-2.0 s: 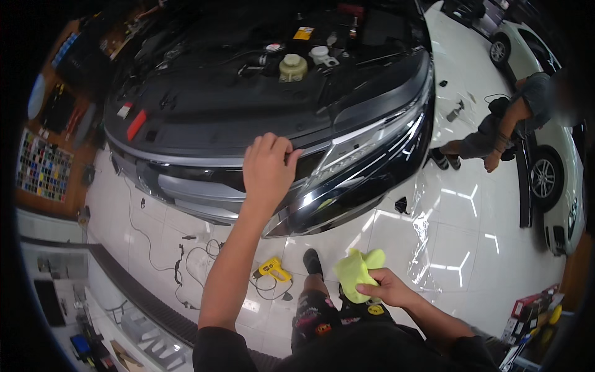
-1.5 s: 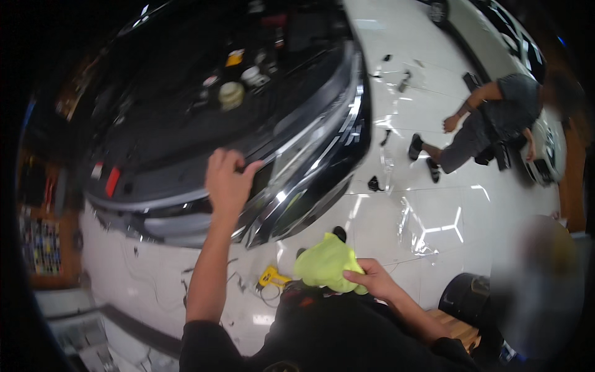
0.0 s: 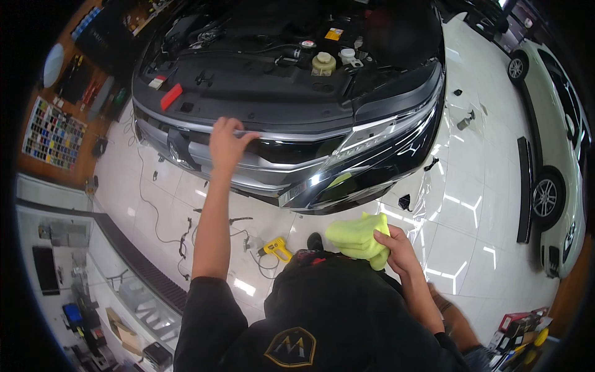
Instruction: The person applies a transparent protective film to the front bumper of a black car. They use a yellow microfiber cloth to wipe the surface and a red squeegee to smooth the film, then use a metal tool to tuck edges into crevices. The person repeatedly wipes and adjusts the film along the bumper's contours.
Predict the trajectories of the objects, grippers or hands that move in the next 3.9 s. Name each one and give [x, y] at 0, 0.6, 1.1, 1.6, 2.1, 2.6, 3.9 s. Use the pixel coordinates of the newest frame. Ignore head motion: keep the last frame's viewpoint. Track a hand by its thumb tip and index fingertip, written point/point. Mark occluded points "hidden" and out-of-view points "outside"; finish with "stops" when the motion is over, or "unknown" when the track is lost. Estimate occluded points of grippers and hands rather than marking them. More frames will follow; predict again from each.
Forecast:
yellow microfiber cloth: [359, 238] [371, 207] [385, 202] [381, 219] [337, 281] [312, 328] [319, 293]
left hand: [254, 133]/[239, 130] [342, 174]/[329, 143] [360, 171]/[340, 137] [359, 169]/[344, 132] [326, 316]/[309, 302] [318, 339]/[310, 337] [307, 320]/[306, 315]
right hand: [375, 233]/[366, 229] [376, 202]/[367, 203] [383, 197]/[378, 201] [374, 201]/[364, 203] [338, 282]/[334, 278] [325, 326]/[315, 327] [347, 288]/[338, 285]

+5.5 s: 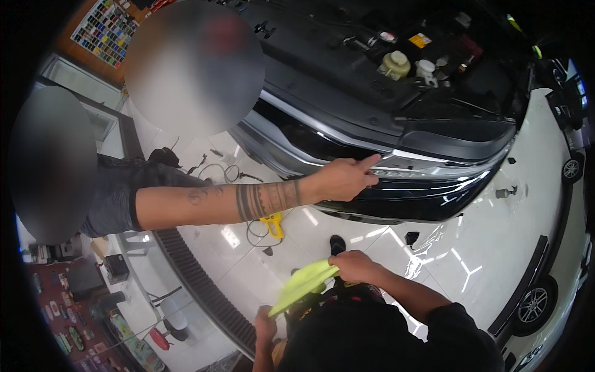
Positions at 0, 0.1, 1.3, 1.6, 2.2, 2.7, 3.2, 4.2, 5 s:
yellow microfiber cloth: [302, 285] [304, 283] [306, 291] [310, 280] [312, 263] [278, 249] [279, 52] [302, 78] [302, 78]
left hand: [271, 314]/[273, 309] [276, 316]/[277, 312] [269, 319]/[269, 318] [270, 307]/[269, 309] [270, 282]/[272, 277] [256, 225]/[250, 213] outside [322, 224]/[315, 219] [338, 237]/[333, 231]
right hand: [340, 270]/[335, 268] [339, 268]/[335, 266] [339, 269]/[336, 266] [352, 264]/[348, 259] [373, 250]/[366, 242] [390, 226]/[390, 217] [418, 224]/[418, 219] [388, 197]/[386, 179] [384, 178]/[383, 156]

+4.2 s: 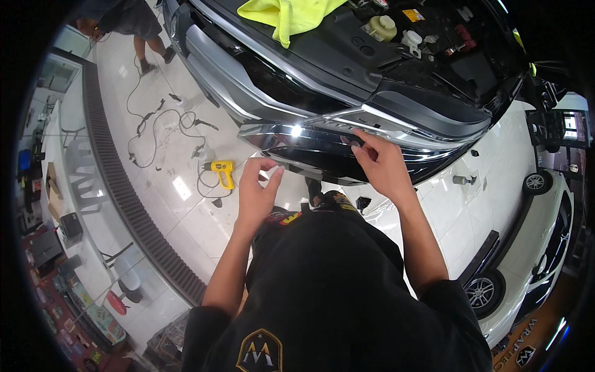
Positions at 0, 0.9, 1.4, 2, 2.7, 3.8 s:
left hand: [281, 171]/[273, 164] [296, 186]/[291, 179] [317, 170]/[314, 161] [320, 161]/[317, 151] stops
right hand: [356, 151]/[356, 133] [355, 131]/[357, 109] [358, 126]/[357, 110] [359, 133]/[356, 110] stops

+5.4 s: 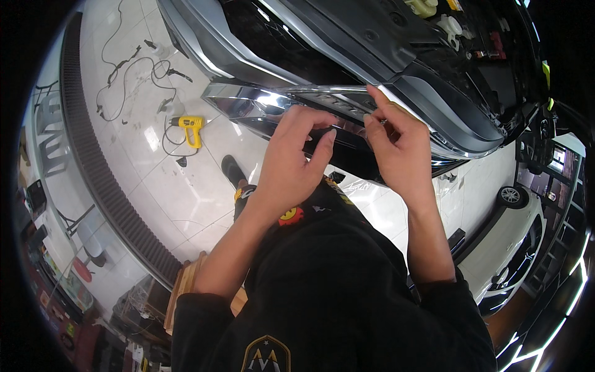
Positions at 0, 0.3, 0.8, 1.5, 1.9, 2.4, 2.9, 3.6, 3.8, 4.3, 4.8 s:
left hand: [330, 136]/[332, 121] [327, 137]/[329, 122] [322, 144]/[323, 126] [323, 145]/[325, 127] [348, 101]/[346, 94] [341, 97]/[340, 88] [347, 103]/[347, 93] [346, 101]/[345, 91] [345, 104]/[345, 94] [350, 102]/[350, 92] [353, 93]/[348, 88]
right hand: [368, 122]/[367, 96] [370, 112]/[368, 89] [366, 118]/[369, 90] [378, 108]/[371, 88] [379, 108]/[368, 88] [369, 119]/[364, 93] [368, 124]/[363, 91] [378, 127]/[370, 92] [370, 128]/[365, 90] [373, 122]/[363, 92] [388, 121]/[370, 92]

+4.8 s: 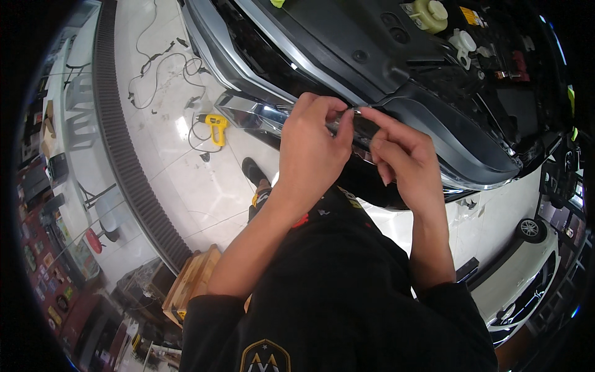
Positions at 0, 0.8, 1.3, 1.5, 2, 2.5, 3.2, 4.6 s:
left hand: [347, 113]/[342, 108] [342, 116]/[334, 113] [343, 113]/[335, 115] [344, 114]/[337, 115] [339, 115]/[334, 113] [343, 115]/[334, 113] [338, 111]/[327, 117] [342, 115]/[307, 109]
right hand: [379, 145]/[365, 113] [388, 169]/[376, 141] [385, 170]/[372, 142] [383, 172]/[371, 144] [378, 175]/[366, 148] [376, 176]/[363, 148] [378, 175]/[367, 149] [361, 182]/[349, 158]

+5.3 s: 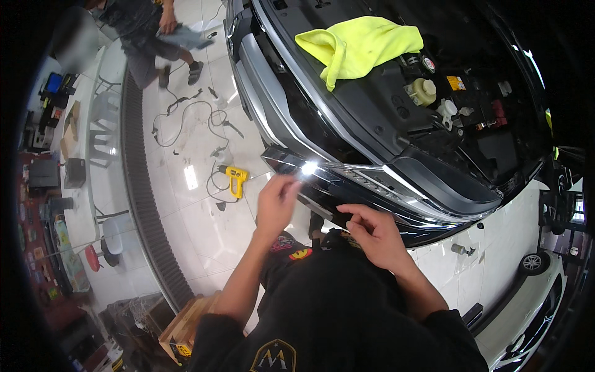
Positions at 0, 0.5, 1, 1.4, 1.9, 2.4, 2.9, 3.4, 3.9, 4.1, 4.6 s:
yellow microfiber cloth: [358, 46] [358, 46] [358, 46] [358, 46] [358, 46] [358, 46] [358, 46] [358, 46] [358, 46] [358, 46] [360, 30]
left hand: [301, 187]/[291, 188] [234, 226]/[230, 236] [248, 227]/[246, 229] [261, 213]/[260, 208] [221, 154]/[226, 155] [198, 68]/[206, 65] [237, 24]/[237, 17] [256, 17]/[257, 2] [260, 23]/[266, 13] [258, 26]/[264, 18] [181, 34]/[184, 26]
right hand: [348, 228]/[339, 211] [264, 246]/[257, 230] [270, 237]/[268, 216] [285, 189]/[282, 171] [300, 155]/[296, 137] [309, 111]/[311, 98] [252, 83]/[251, 86] [242, 84]/[242, 85] [233, 83]/[236, 85] [239, 61]/[243, 62] [375, 43]/[385, 59]

